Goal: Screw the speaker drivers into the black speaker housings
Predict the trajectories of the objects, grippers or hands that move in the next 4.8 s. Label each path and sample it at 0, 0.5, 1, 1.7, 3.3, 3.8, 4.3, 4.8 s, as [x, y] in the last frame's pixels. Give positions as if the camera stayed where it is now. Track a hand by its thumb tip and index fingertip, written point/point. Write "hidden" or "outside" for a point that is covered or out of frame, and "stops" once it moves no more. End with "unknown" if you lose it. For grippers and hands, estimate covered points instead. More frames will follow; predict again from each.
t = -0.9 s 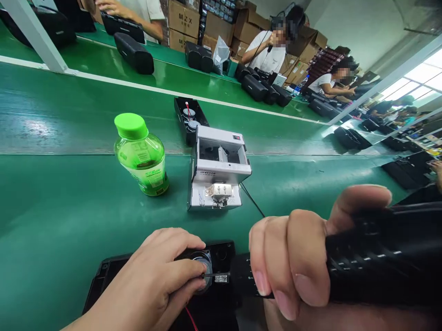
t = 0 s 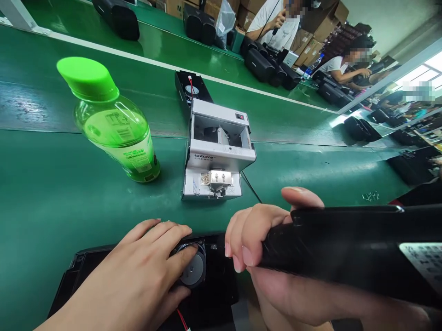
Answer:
black electric screwdriver: [345, 246] [330, 240] [336, 269] [326, 273] hidden hidden hidden hidden
left hand: [170, 273]/[194, 259] [176, 264]/[194, 259] [177, 274]/[195, 259] [179, 276]/[197, 254] [180, 273]/[195, 255] [184, 276]/[193, 257] [190, 278]/[194, 254] [191, 278]/[193, 253]

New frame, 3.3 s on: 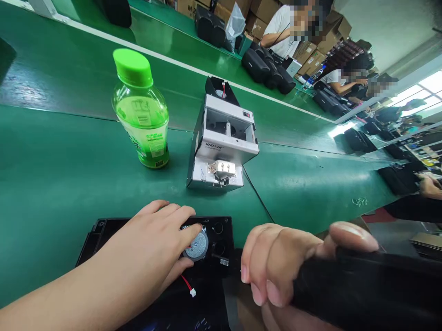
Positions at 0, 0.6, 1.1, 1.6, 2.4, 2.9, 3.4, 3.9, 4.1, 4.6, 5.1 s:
black electric screwdriver: [359, 287] [310, 275] hidden hidden hidden [350, 83] [351, 85] [381, 80] [367, 87] [346, 85] hidden
left hand: [182, 252]/[196, 237] [185, 255]/[194, 239] [191, 257]/[196, 236] [192, 258]/[195, 235] [189, 257]/[197, 238] [179, 253]/[192, 242] [175, 248]/[192, 241] [177, 247]/[191, 240] [178, 248]/[191, 240] [173, 246]/[189, 239] [172, 248]/[175, 258]
right hand: [348, 261]/[354, 246] [304, 248]/[300, 255] unknown

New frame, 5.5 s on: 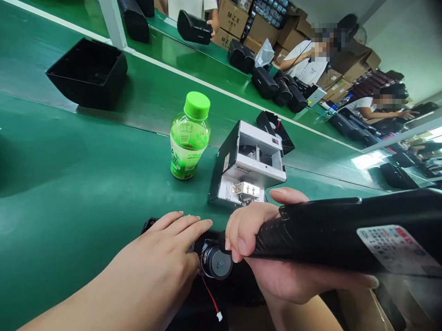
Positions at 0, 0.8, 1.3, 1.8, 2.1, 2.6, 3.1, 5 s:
black electric screwdriver: [335, 234] [311, 239] [299, 248] [385, 265] outside [434, 170] hidden outside
left hand: [195, 264]/[195, 271] [199, 258]/[198, 266] [182, 260]/[200, 258] [182, 258]/[200, 258] [185, 256]/[201, 259] [188, 255]/[204, 255] [157, 294]/[171, 222] [163, 291]/[179, 227]

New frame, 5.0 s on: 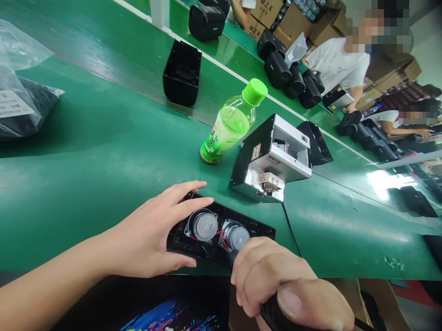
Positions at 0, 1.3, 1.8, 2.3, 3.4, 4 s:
black electric screwdriver: [304, 322] outside outside [416, 206] [320, 200] outside
left hand: [188, 253]/[211, 201] [186, 225]/[204, 217] [185, 226]/[206, 216] [184, 228]/[208, 219] unknown

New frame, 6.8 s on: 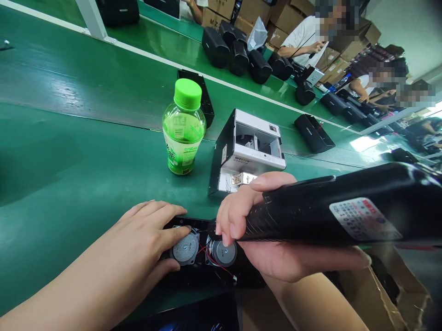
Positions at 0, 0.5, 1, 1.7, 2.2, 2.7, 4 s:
black electric screwdriver: [325, 211] [305, 220] [290, 227] hidden hidden hidden hidden
left hand: [169, 252]/[191, 237] [172, 257]/[191, 239] [171, 256]/[188, 238] [167, 257]/[189, 237] [167, 251]/[187, 235] [167, 253]/[191, 236] [175, 262]/[188, 245]

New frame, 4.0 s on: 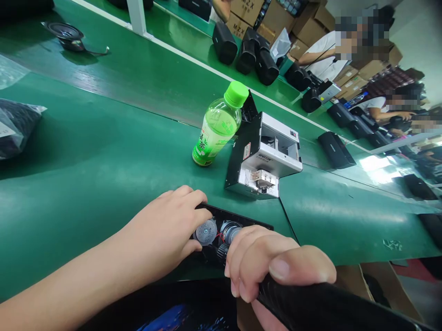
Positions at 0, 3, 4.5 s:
left hand: [191, 242]/[203, 228] [177, 260]/[185, 189] [185, 259]/[192, 191]

